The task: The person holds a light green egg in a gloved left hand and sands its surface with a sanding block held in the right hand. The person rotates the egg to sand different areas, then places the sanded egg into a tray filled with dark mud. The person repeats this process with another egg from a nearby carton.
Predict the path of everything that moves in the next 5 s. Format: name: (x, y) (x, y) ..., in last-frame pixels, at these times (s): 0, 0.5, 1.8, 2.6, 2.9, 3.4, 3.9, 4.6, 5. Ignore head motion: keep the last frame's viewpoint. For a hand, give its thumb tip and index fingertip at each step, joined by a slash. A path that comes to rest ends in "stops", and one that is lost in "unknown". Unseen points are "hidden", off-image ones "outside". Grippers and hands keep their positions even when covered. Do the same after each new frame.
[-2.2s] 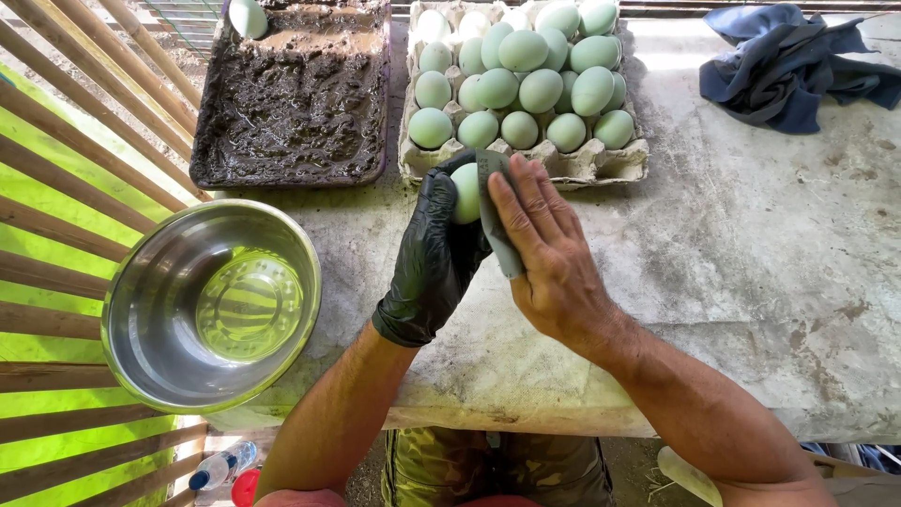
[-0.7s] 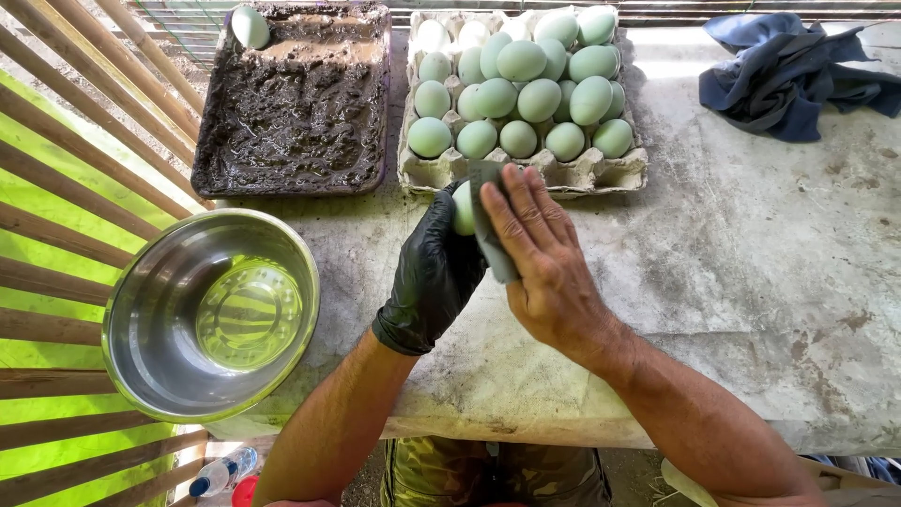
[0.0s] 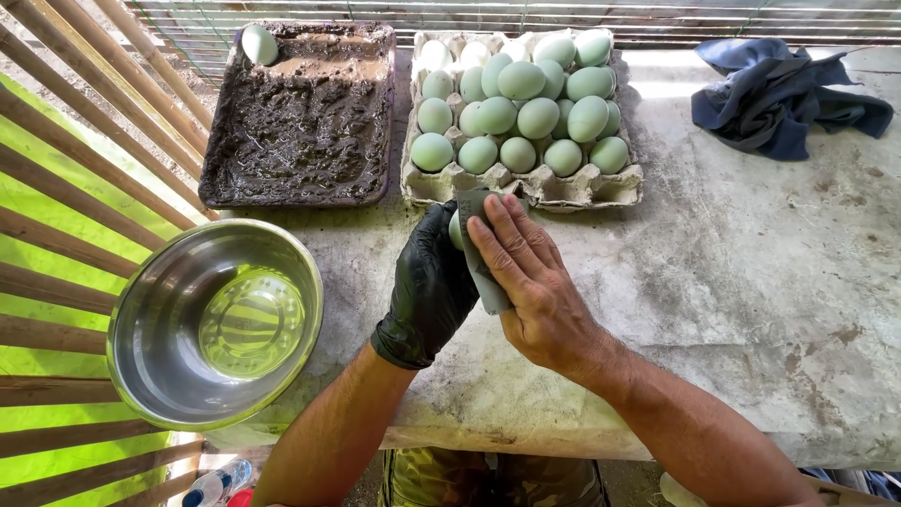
light green egg: (465, 230) (468, 229) hidden (457, 220) (465, 212) (467, 207) (479, 218) hidden hidden
gray sandpaper pad: (484, 249) (491, 241) (478, 264) (484, 257) (484, 261) (485, 256) (501, 233) (488, 246) (499, 240)
left hand: (465, 203)/(485, 187) (471, 204)/(483, 181) (467, 196)/(481, 181) (475, 213)/(473, 187) (460, 200)/(465, 167) (452, 212)/(456, 187) (465, 204)/(471, 180) (479, 195)/(486, 179) (503, 197)/(493, 173)
right hand: (481, 276)/(466, 224) (491, 266)/(475, 212) (480, 299)/(449, 249) (487, 282)/(468, 230) (490, 285)/(469, 234) (486, 284)/(468, 231) (495, 259)/(487, 205) (498, 268)/(477, 217) (512, 263)/(488, 210)

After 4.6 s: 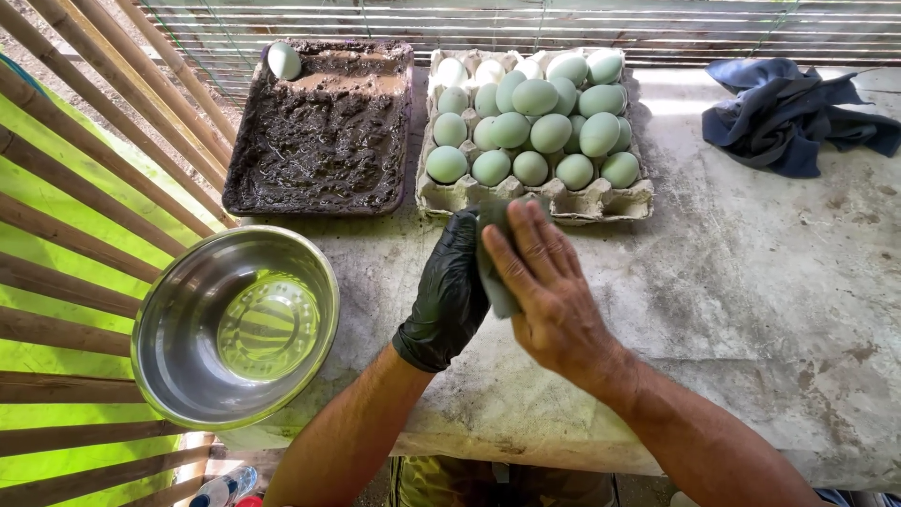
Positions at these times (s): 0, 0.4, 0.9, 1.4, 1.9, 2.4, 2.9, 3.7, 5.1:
light green egg: hidden hidden (493, 236) (475, 226) (478, 232) (492, 230) (484, 236) (473, 245) (470, 271)
gray sandpaper pad: (498, 256) (509, 251) (517, 247) (498, 275) (508, 253) (514, 247) (507, 259) (496, 271) (491, 269)
left hand: (490, 207)/(497, 192) (513, 210)/(504, 186) (484, 221)/(495, 206) (448, 199)/(468, 183) (454, 191)/(477, 180) (478, 204)/(499, 192) (485, 213)/(502, 199) (479, 227)/(480, 198) (400, 212)/(478, 215)
right hand: (508, 279)/(488, 228) (521, 274)/(499, 221) (520, 271)/(509, 216) (499, 304)/(479, 254) (516, 278)/(493, 227) (515, 272)/(501, 218) (510, 282)/(489, 231) (500, 292)/(480, 241) (497, 293)/(473, 241)

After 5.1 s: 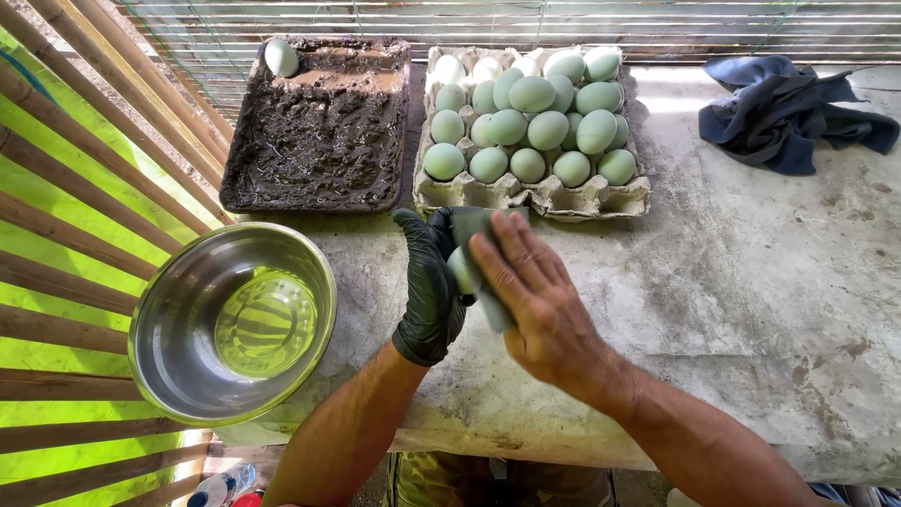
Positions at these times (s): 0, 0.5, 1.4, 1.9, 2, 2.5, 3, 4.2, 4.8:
light green egg: (467, 268) (474, 254) (485, 232) (484, 228) (485, 229) (490, 239) hidden (492, 254) (469, 238)
gray sandpaper pad: (489, 265) (494, 256) (481, 277) (478, 275) (496, 251) (512, 239) (499, 252) (512, 248) (481, 287)
left hand: (398, 209)/(476, 211) (419, 211)/(495, 205) (441, 207)/(500, 200) (450, 204)/(499, 199) (454, 205)/(500, 200) (469, 211)/(504, 206) (489, 210)/(513, 204) (461, 211)/(497, 225) (448, 201)/(482, 217)
right hand: (494, 289)/(470, 238) (500, 280)/(484, 222) (489, 302)/(458, 253) (481, 307)/(457, 254) (505, 277)/(492, 218) (508, 272)/(507, 209) (504, 276)/(493, 218) (512, 271)/(501, 209) (483, 310)/(457, 259)

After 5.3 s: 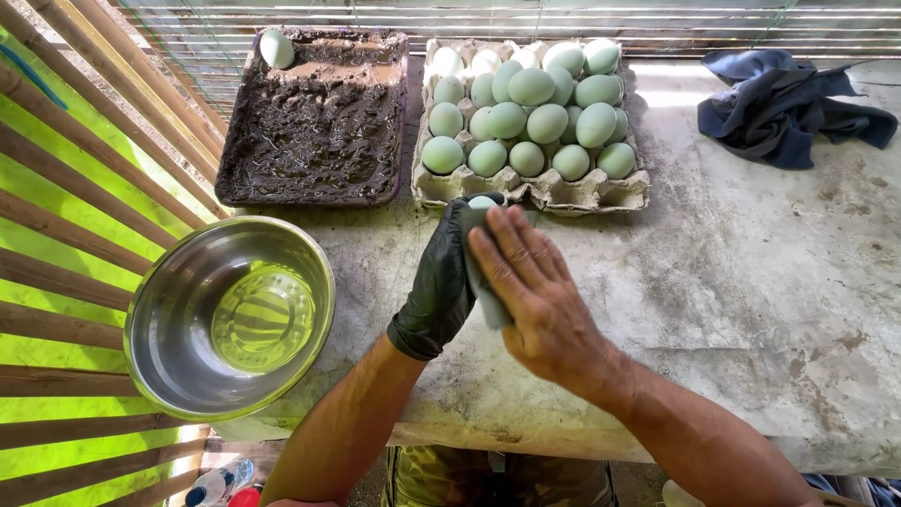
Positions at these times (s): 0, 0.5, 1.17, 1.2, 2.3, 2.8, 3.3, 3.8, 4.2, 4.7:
light green egg: (481, 217) (492, 234) (482, 213) (481, 215) (482, 217) (475, 213) (481, 221) (491, 233) (514, 244) (497, 235)
gray sandpaper pad: (489, 265) (514, 236) (485, 271) (489, 265) (518, 236) (498, 246) (500, 245) (507, 251) (533, 228) (516, 238)
left hand: (485, 204)/(499, 197) (468, 212)/(479, 197) (463, 200)/(481, 179) (462, 199)/(481, 179) (446, 191)/(492, 171) (461, 192)/(492, 178) (463, 204)/(477, 179) (490, 217)/(495, 186) (509, 224)/(513, 189) (492, 216)/(503, 189)
right hand: (491, 287)/(474, 231) (512, 262)/(504, 204) (487, 288)/(469, 234) (487, 287)/(470, 232) (514, 252)/(502, 197) (499, 275)/(469, 232) (495, 272)/(494, 211) (498, 276)/(494, 213) (532, 257)/(528, 189) (514, 257)/(509, 201)

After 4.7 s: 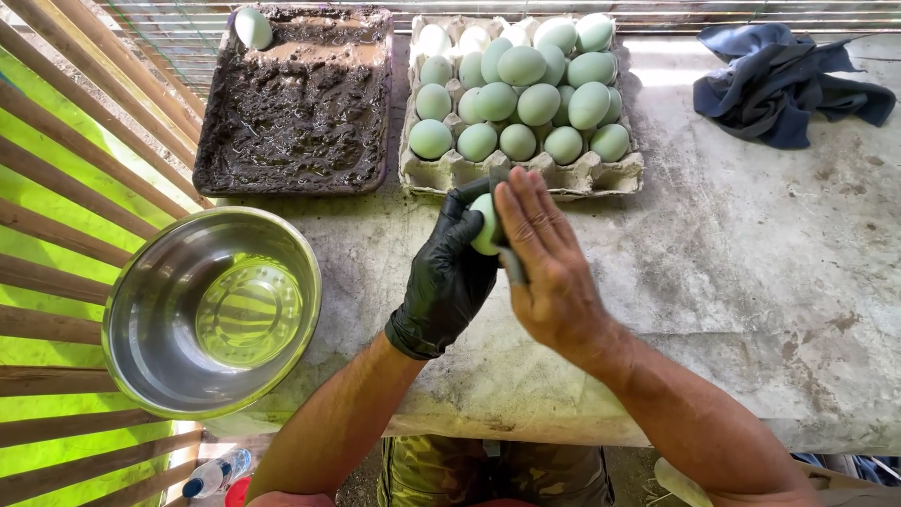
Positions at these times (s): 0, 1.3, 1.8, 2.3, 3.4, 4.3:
light green egg: (487, 224) (476, 216) (467, 205) (459, 200) hidden (464, 209)
gray sandpaper pad: (507, 227) (500, 223) (484, 247) (472, 256) (485, 242) (482, 240)
left hand: (482, 204)/(492, 176) (458, 202)/(465, 176) (460, 205)/(467, 175) (429, 182)/(460, 168) (423, 189)/(467, 192) (476, 197)/(480, 179)
right hand: (505, 246)/(499, 189) (501, 245)/(486, 192) (486, 267)/(454, 227) (466, 291)/(443, 243) (480, 273)/(448, 236) (475, 273)/(449, 226)

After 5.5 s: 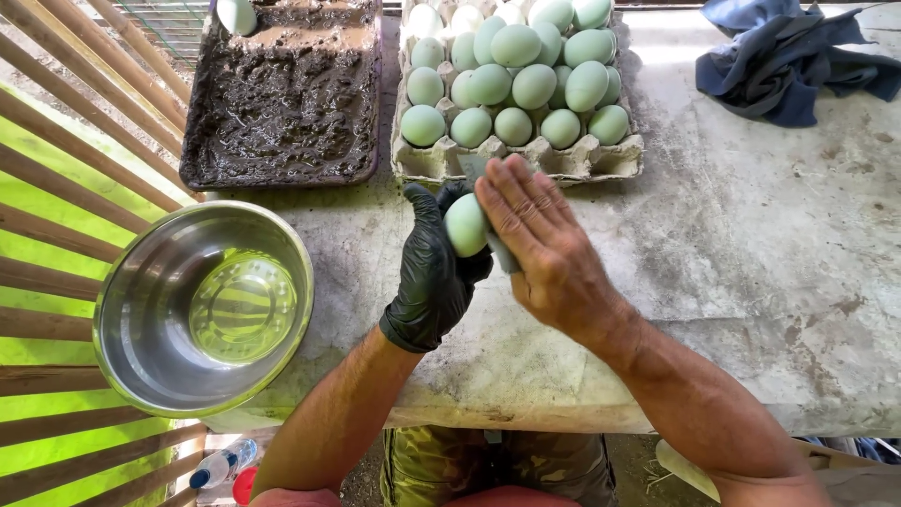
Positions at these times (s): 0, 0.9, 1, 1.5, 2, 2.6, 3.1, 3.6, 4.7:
light green egg: (467, 225) (441, 199) (451, 206) (446, 192) (451, 192) (457, 192) (460, 199) (463, 207) (455, 208)
gray sandpaper pad: (491, 213) (462, 238) (470, 210) (460, 233) (477, 219) (487, 225) (486, 225) (493, 226) (491, 217)
left hand: (437, 186)/(475, 177) (421, 180)/(446, 166) (428, 188)/(451, 175) (439, 190)/(462, 173) (457, 193)/(466, 167) (444, 176)/(475, 167) (445, 167)/(483, 160) (438, 168)/(458, 160) (456, 170)/(483, 172)
right hand: (496, 235)/(477, 185) (469, 264)/(444, 215) (476, 237)/(459, 180) (472, 257)/(436, 214) (477, 240)/(453, 188) (486, 246)/(453, 211) (491, 246)/(459, 203) (498, 240)/(469, 199) (486, 248)/(452, 216)

